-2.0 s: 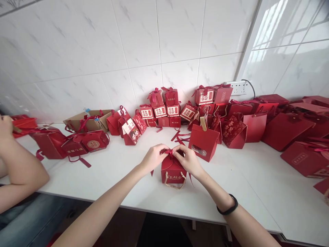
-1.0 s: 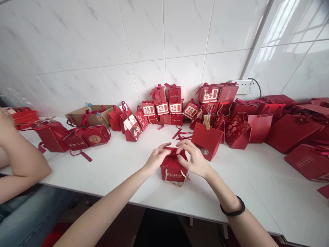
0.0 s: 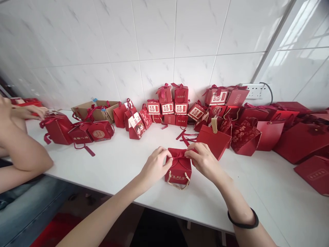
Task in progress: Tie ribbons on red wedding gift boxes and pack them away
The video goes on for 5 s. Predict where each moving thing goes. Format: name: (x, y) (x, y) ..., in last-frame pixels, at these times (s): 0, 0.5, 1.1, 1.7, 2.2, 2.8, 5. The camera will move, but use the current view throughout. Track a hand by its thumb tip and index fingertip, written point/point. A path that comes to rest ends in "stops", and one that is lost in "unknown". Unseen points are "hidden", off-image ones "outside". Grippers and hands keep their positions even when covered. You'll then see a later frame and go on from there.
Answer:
red gift box with ribbon bow and gold rope handles: (178, 167) (177, 166) (181, 165) (180, 158) (187, 152) (189, 148) (180, 147)
left hand: (169, 159)/(171, 162) (167, 154)/(168, 157) (165, 141)/(161, 138) (173, 142)/(171, 141) (185, 148)/(182, 141) (180, 147)/(177, 143) unknown
right hand: (192, 153)/(185, 157) (197, 153)/(190, 157) (199, 147)/(194, 147) (193, 144)/(190, 149) (191, 168)/(195, 139) (192, 163)/(197, 139) (183, 156)/(189, 161)

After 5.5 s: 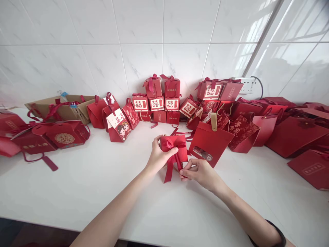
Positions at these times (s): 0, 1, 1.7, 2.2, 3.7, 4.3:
left hand: (176, 147)/(164, 137) (168, 142)/(167, 142) (165, 142)/(165, 145) (166, 142)/(165, 146) (166, 143)/(165, 149) (168, 143)/(164, 152)
right hand: (178, 170)/(186, 174) (180, 139)/(192, 154) (186, 148)/(190, 158) (183, 151)/(187, 153) (185, 146)/(195, 160) (186, 151)/(191, 155)

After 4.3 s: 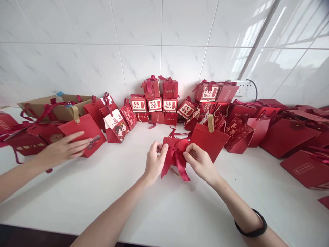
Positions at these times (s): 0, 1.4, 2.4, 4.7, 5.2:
left hand: (166, 145)/(161, 153) (160, 142)/(159, 153) (162, 143)/(166, 137) unknown
right hand: (184, 152)/(188, 156) (184, 146)/(188, 152) (178, 170)/(185, 143) unknown

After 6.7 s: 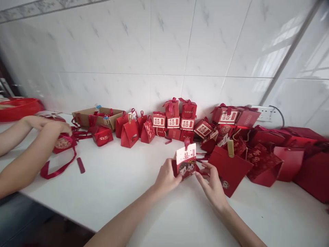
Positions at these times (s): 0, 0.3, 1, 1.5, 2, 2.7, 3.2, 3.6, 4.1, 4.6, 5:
red and cream gift box with cartoon wedding couple: (186, 162) (196, 172) (197, 187) (203, 193) (195, 191) (195, 192) (196, 192) (198, 193) stops
left hand: (182, 172)/(176, 165) (190, 172)/(187, 168) (197, 175)/(199, 172) (193, 180)/(204, 174) (199, 169)/(200, 174) (197, 168)/(199, 175) (199, 170)/(201, 178) (201, 172)/(201, 178) (201, 177)/(201, 176) (199, 174)/(203, 169) (198, 173)/(201, 171)
right hand: (196, 172)/(201, 165) (199, 171)/(199, 165) (202, 175)/(206, 168) (218, 174)/(201, 178) (204, 175)/(208, 169) (203, 176)/(200, 176) (202, 175)/(208, 170) (203, 174)/(207, 178) (205, 173)/(205, 175) stops

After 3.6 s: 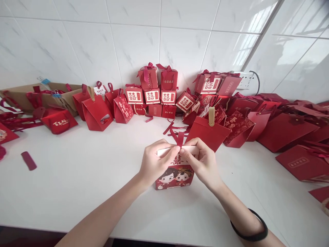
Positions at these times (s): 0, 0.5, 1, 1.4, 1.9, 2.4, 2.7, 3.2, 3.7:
left hand: (178, 148)/(179, 153) (178, 152)/(178, 151) (175, 150)/(180, 144) (175, 149)/(177, 146) (174, 149)/(177, 150) (179, 150)/(177, 147) (177, 151)/(176, 152) (179, 149)/(180, 152) (180, 152)/(180, 149)

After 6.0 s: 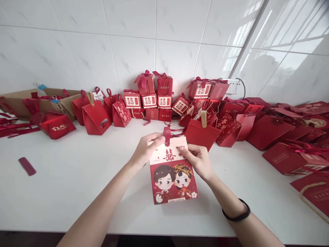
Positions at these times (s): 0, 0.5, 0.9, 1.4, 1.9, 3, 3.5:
red and cream gift box with cartoon wedding couple: (173, 172) (174, 184) (173, 202) (169, 205) (193, 191) (167, 172) (166, 172)
left hand: (165, 136)/(168, 139) (162, 139)/(162, 144) (151, 147)/(154, 148) (142, 149)/(146, 150) (164, 153)/(170, 149) (167, 140)/(163, 138) (165, 136)/(162, 141)
right hand: (179, 148)/(183, 160) (177, 153)/(181, 165) (172, 162)/(175, 174) (167, 170)/(173, 184) (173, 157)/(173, 171) (179, 147)/(183, 161) (175, 152)/(173, 152)

